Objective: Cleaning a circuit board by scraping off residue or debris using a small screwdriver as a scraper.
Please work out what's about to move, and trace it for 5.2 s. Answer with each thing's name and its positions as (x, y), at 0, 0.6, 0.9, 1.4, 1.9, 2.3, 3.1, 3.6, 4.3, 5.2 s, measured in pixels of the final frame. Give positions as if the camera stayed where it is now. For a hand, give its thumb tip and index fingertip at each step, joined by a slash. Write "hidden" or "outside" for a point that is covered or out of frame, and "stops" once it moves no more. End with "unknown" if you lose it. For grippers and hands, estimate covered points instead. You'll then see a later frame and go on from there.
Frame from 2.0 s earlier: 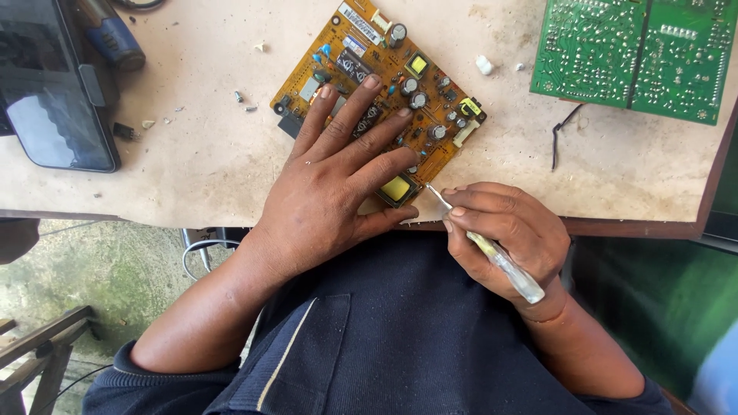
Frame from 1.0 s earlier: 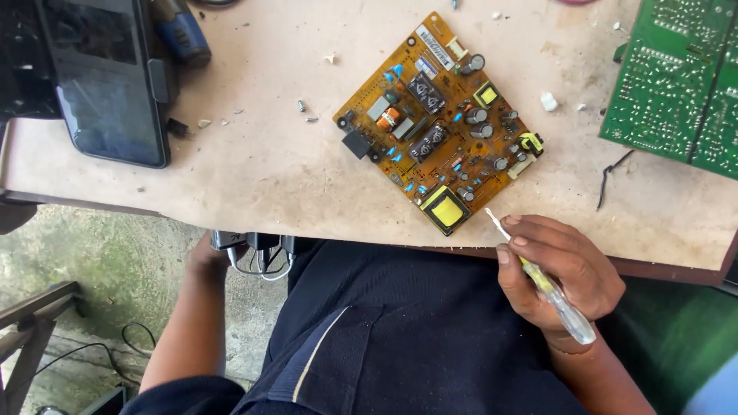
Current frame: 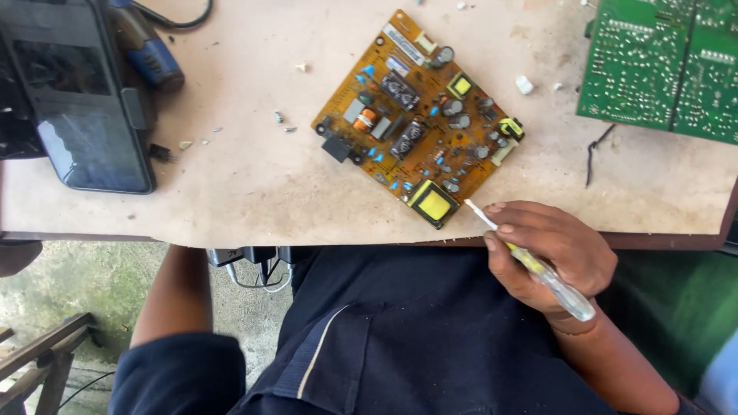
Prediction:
small clear-handled screwdriver: (530, 261) (527, 275) (520, 265) (519, 265) (519, 269) (520, 270) (518, 269) (520, 268) (519, 267) (516, 275)
white charging cable: (256, 286) (256, 286) (256, 286) (242, 304) (249, 305) (249, 301) (265, 302) (247, 310) (244, 335) (255, 295)
left hand: (202, 222)/(209, 220) (196, 302)/(204, 286) (232, 289)/(240, 278) (225, 270)/(237, 274) (263, 283)/(263, 278) (234, 293)/(227, 257) (273, 315)/(279, 308) (234, 334)/(245, 320) (259, 411)/(263, 408) (300, 340)/(280, 351)
right hand: (486, 229)/(502, 230) (482, 247)/(496, 243) (481, 238)/(500, 235) (480, 233)/(499, 237) (481, 236)/(500, 240) (481, 235)/(500, 241) (479, 238)/(495, 239) (480, 237)/(497, 238) (480, 236)/(496, 237) (477, 247)/(491, 248)

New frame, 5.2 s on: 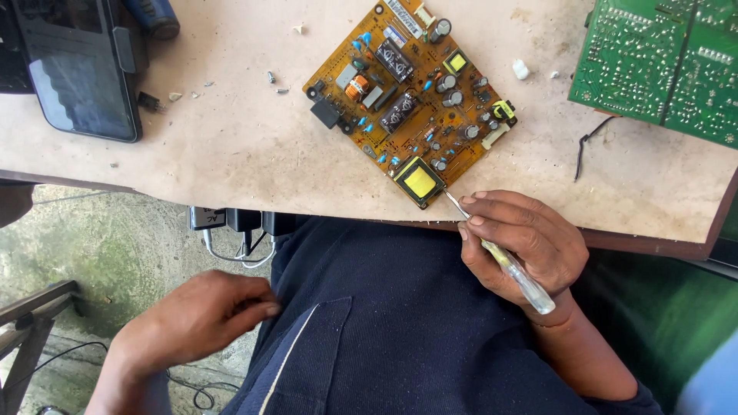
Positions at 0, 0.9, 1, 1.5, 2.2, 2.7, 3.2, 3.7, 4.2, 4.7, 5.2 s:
small clear-handled screwdriver: (498, 254) (508, 237) (508, 236) (504, 235) (509, 228) stops
left hand: (279, 310)/(258, 319) (443, 204)/(424, 161) (445, 202)/(426, 162) (441, 200)/(423, 161) (439, 202)/(421, 162) (440, 201)/(422, 161) (441, 203)/(425, 159) (439, 203)/(424, 157) (442, 204)/(423, 161) (440, 203)/(422, 159) (448, 200)/(429, 160)
right hand: (462, 224)/(476, 224) (474, 206)/(486, 208) (471, 207)/(484, 206) (470, 209)/(479, 206) (474, 203)/(486, 199) (476, 197)/(491, 200) (474, 206)/(485, 207) (473, 200)/(484, 200) stops

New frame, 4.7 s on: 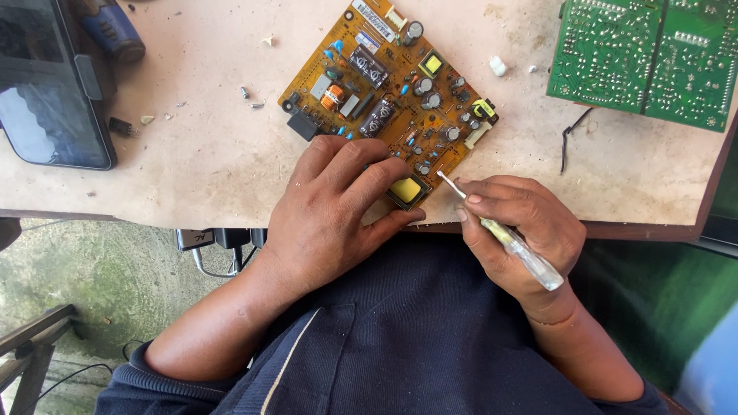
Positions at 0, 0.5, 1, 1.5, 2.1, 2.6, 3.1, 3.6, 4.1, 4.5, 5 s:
yellow and green power supply circuit board: (389, 104) (389, 104) (389, 104) (389, 104) (389, 104) (389, 104) (423, 176) (407, 181) (427, 185) (430, 188) (431, 191)
small clear-handled screwdriver: (498, 231) (496, 232) (534, 214) (552, 205) (531, 200) (658, 230) (642, 188) (539, 164) (539, 173) (502, 172) (509, 175)
left hand: (424, 210)/(402, 167) (432, 206)/(409, 168) (442, 203)/(423, 165) (444, 204)/(423, 165) (436, 205)/(417, 166) (426, 203)/(417, 161) (353, 113)/(392, 141) (420, 146)/(468, 89) (436, 127)/(461, 91) (432, 123)/(458, 91) (432, 121)/(457, 95)
right hand: (460, 204)/(471, 204) (461, 206)/(471, 203) (499, 186)/(513, 181) (511, 171)/(528, 169) (477, 181)/(482, 175) (616, 207)/(601, 174) (520, 181)/(607, 156) (466, 161)/(502, 133) (502, 146)/(508, 129) (465, 139)/(468, 130) (474, 143)/(478, 135)

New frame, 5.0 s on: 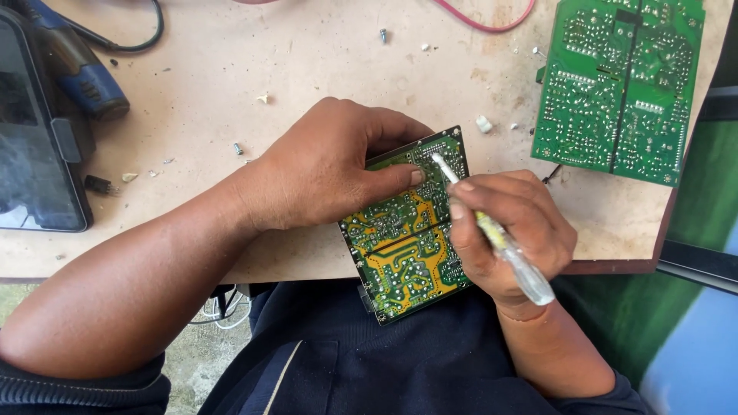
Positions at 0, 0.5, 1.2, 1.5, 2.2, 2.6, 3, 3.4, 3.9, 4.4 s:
small clear-handled screwdriver: (491, 229) (482, 228) (498, 226) (503, 228) (511, 230) (495, 239) (484, 239) (483, 239) (501, 231) (515, 225)
right hand: (458, 198)/(461, 191) (449, 194)/(452, 193) (467, 197)/(469, 192) (475, 198)/(477, 190) (482, 198)/(486, 195) (459, 210)/(464, 206) (453, 206)/(453, 206) (452, 206)/(453, 204) (471, 201)/(476, 195) (483, 203)/(480, 181)

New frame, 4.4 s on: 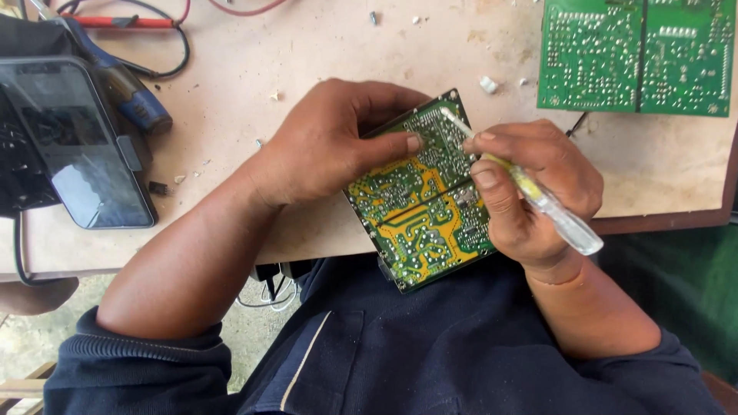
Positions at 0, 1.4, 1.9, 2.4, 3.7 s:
yellow and green power supply circuit board: (424, 194) (414, 157) stops
small clear-handled screwdriver: (521, 181) (735, 180) hidden hidden (490, 250)
left hand: (418, 145)/(440, 114) (395, 105)/(416, 71) (394, 103)/(410, 60) (392, 100)/(407, 52) (397, 99)/(387, 66)
right hand: (483, 163)/(482, 143) (717, 152)/(685, 173) unknown

